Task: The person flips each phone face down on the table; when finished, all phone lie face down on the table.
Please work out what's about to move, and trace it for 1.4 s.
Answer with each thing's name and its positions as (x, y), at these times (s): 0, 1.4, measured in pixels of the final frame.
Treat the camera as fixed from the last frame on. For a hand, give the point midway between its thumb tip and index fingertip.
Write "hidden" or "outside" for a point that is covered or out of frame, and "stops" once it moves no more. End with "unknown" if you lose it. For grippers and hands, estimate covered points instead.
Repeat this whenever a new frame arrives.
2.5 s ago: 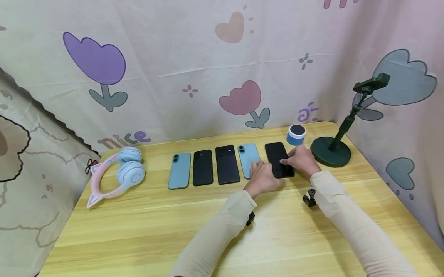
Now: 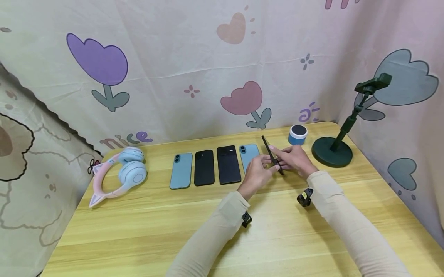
left hand: (272, 162) (279, 167)

